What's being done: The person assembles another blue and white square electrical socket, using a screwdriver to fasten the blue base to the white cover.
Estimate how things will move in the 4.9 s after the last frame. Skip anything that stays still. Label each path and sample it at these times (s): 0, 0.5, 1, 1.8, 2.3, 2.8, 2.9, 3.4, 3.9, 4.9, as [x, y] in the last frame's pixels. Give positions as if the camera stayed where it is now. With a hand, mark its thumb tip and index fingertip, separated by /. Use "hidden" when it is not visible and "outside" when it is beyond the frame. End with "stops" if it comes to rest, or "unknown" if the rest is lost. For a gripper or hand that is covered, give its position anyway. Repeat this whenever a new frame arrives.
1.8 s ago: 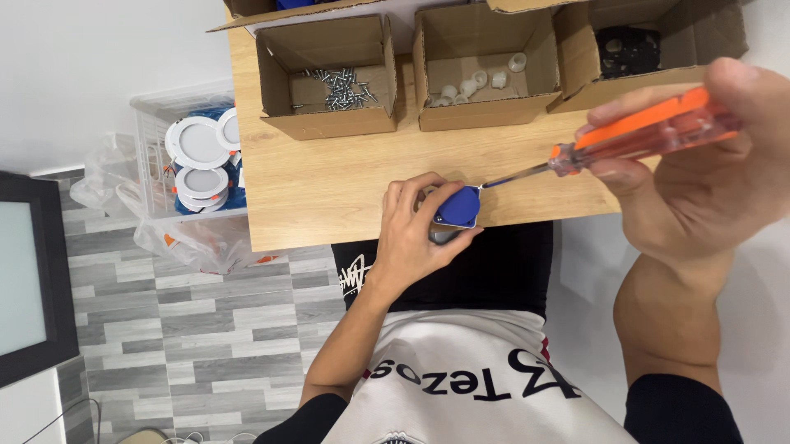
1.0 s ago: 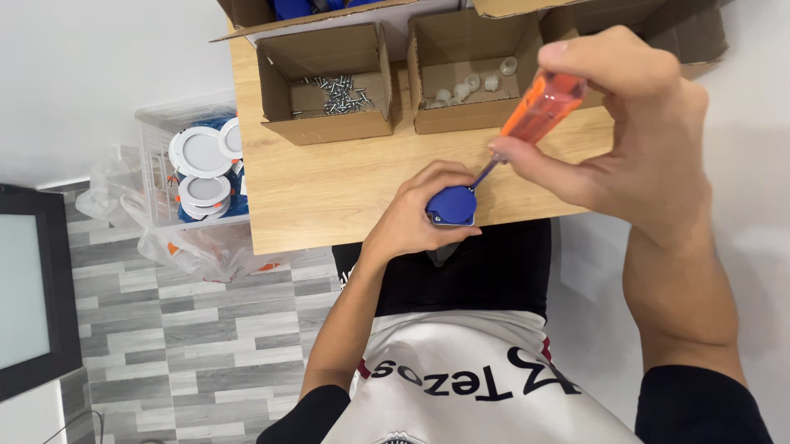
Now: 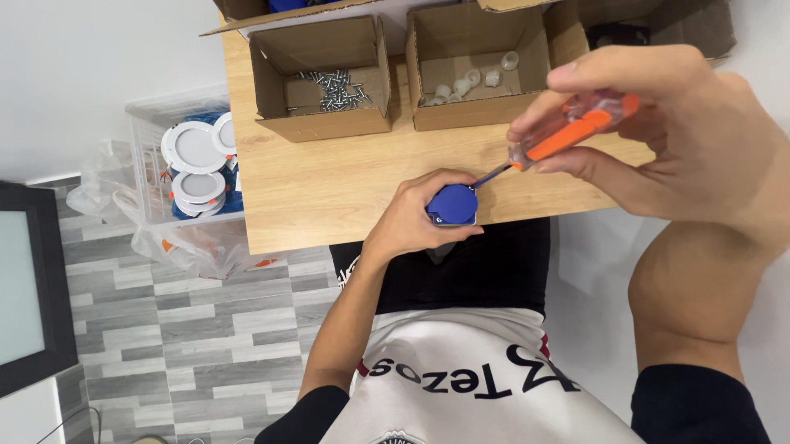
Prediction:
orange-handled screwdriver: [549, 143] [534, 154] [523, 148] [531, 149] [533, 158] [527, 149] [531, 154] [530, 162] [531, 154] [512, 164]
right hand: [557, 165]/[563, 82] [491, 148]/[539, 111] [538, 167]/[481, 115] [483, 129]/[524, 106] [540, 182]/[523, 117] [480, 149]/[535, 99] [476, 142]/[544, 109] [558, 169]/[534, 117] [485, 164]/[525, 102] [512, 191]/[511, 127]

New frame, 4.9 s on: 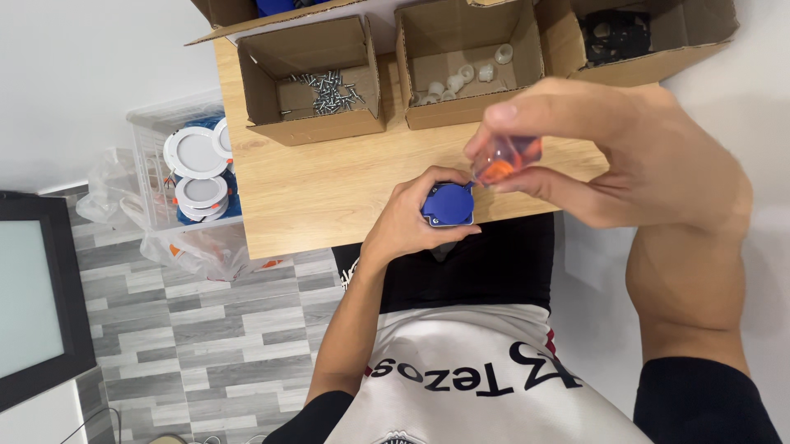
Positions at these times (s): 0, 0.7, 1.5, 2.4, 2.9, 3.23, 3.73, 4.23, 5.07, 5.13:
orange-handled screwdriver: [499, 163] [504, 148] [513, 155] [513, 158] [504, 153] [504, 160] [501, 169] [623, 178] [582, 194] [581, 194]
blue and white square socket: [448, 205] [448, 205] [447, 205] [447, 206] [447, 207] [448, 207] [452, 215] [439, 196] [415, 177] [415, 177]
left hand: [480, 240]/[467, 190] [480, 240]/[463, 191] [480, 240]/[466, 192] [481, 240]/[465, 192] [480, 241]/[465, 193] [480, 243]/[465, 194] [483, 231]/[456, 192] [470, 223]/[447, 174] outside outside
right hand: [501, 190]/[495, 126] [465, 161]/[482, 107] [464, 158]/[490, 116] [493, 201]/[499, 125] [530, 161]/[481, 119] [494, 197]/[496, 129] [463, 181]/[512, 131] [699, 178]/[724, 136] [644, 208]/[680, 203] [642, 209]/[679, 203]

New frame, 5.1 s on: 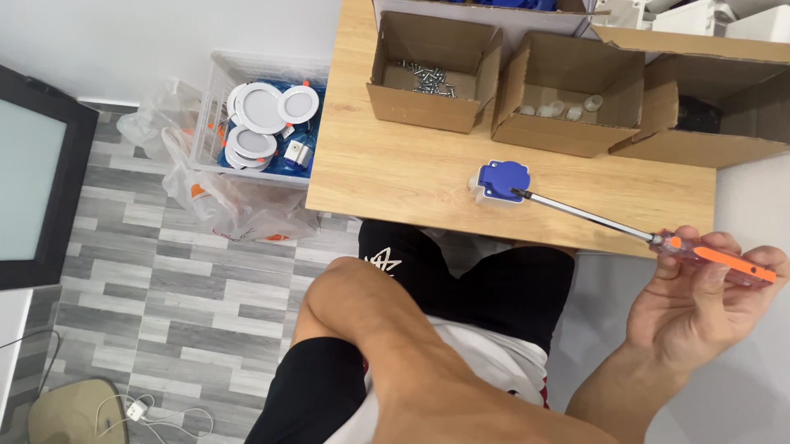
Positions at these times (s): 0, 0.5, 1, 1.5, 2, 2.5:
orange-handled screwdriver: [657, 239] [657, 253] [647, 247] [624, 202] [532, 76] [506, 66]
left hand: [521, 437]/[467, 428] [689, 292]/[678, 232] [530, 378]/[672, 333] [455, 230]/[440, 230] [460, 185]/[460, 171] [477, 193]/[473, 171]
right hand: [717, 263]/[749, 269] [720, 279]/[752, 285] [717, 264]/[745, 265] [678, 235]/[728, 236] [564, 102]/[601, 92] [525, 84]/[550, 76]

